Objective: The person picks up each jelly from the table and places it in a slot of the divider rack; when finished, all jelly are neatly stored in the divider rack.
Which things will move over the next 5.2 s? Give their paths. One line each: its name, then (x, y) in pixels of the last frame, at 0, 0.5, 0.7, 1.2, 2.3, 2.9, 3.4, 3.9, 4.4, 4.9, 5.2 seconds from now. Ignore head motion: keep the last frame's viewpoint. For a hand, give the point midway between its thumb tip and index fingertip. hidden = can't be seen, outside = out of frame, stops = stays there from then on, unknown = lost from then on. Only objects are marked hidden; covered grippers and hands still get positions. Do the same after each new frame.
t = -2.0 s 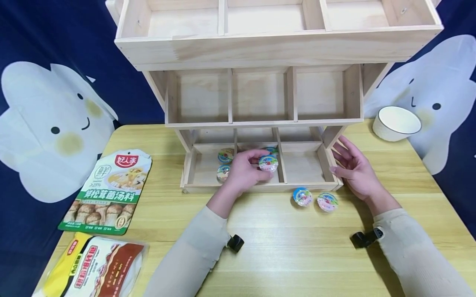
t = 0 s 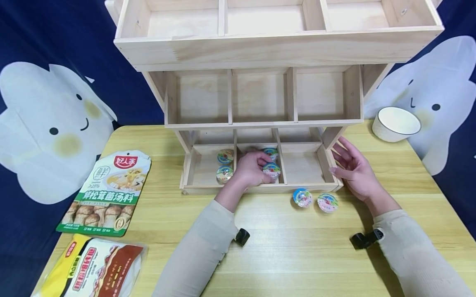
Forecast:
pink jelly cup with blue-rimmed lid: (302, 198) (302, 198) (302, 198) (302, 198) (302, 198) (303, 198) (306, 202) (307, 206) (306, 207) (306, 200) (310, 195)
left hand: (272, 173) (272, 173) (272, 170) (273, 166) (299, 202) (305, 202) (308, 204) (310, 208) (308, 210) (309, 204) (312, 198)

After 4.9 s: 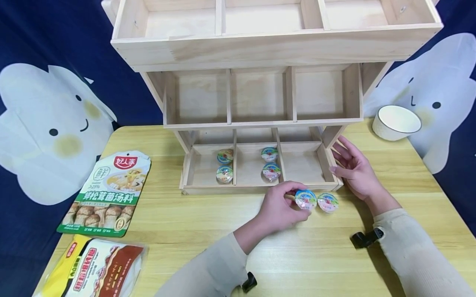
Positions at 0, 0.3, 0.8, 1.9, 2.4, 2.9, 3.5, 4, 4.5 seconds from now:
pink jelly cup with blue-rimmed lid: (306, 200) (310, 194) (311, 175) (316, 150) (315, 152) stops
left hand: (309, 203) (311, 197) (314, 178) (319, 150) (319, 153) stops

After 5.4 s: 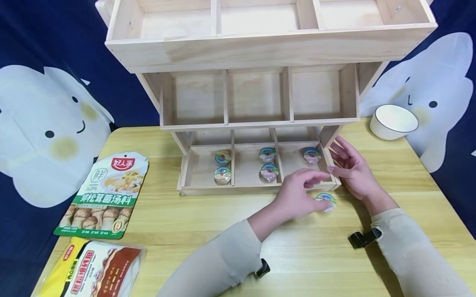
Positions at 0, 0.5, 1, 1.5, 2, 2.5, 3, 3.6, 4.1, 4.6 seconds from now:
pink jelly cup with printed lid: (326, 201) (326, 201) (326, 203) (325, 208) (317, 200) (310, 165) (316, 164) (314, 170) stops
left hand: (329, 190) (326, 206) (329, 209) (327, 210) (318, 203) (312, 169) (316, 167) (316, 171) stops

